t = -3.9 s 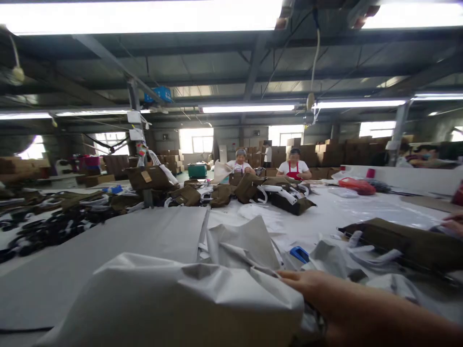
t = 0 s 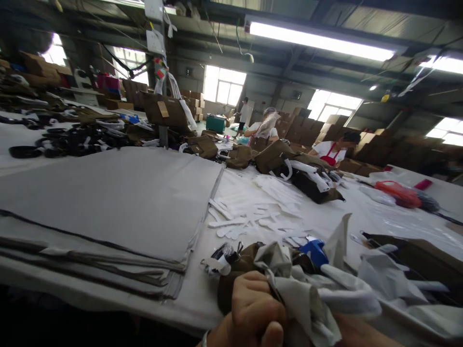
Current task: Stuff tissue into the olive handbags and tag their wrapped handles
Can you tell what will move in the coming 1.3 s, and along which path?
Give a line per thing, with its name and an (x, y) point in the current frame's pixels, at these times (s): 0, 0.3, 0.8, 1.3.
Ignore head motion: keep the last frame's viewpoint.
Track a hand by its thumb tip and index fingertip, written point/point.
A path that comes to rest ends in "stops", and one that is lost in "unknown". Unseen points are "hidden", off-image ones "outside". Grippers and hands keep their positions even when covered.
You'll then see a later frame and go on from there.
olive handbag with white-wrapped handles: (250, 275) (256, 271) (274, 310) (298, 292)
large grey-white tissue sheet: (318, 289) (331, 280) (345, 281) (356, 283)
left hand: (279, 333)/(275, 333) (280, 286)/(278, 306) (345, 265)/(330, 270) (281, 267)/(285, 275)

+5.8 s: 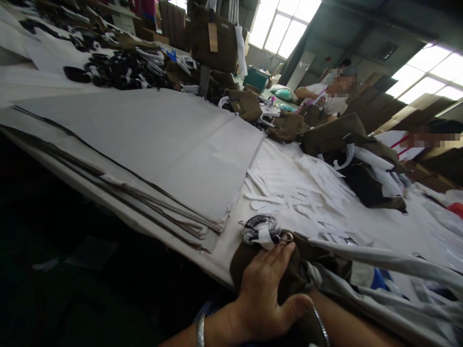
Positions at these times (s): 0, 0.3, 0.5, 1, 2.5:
olive handbag with white-wrapped handles: (289, 284) (302, 293) (323, 316) outside outside
large grey-white tissue sheet: hidden (386, 311) outside outside outside
left hand: (310, 305)/(291, 247) (291, 278)/(283, 238) (285, 274)/(283, 252) unknown

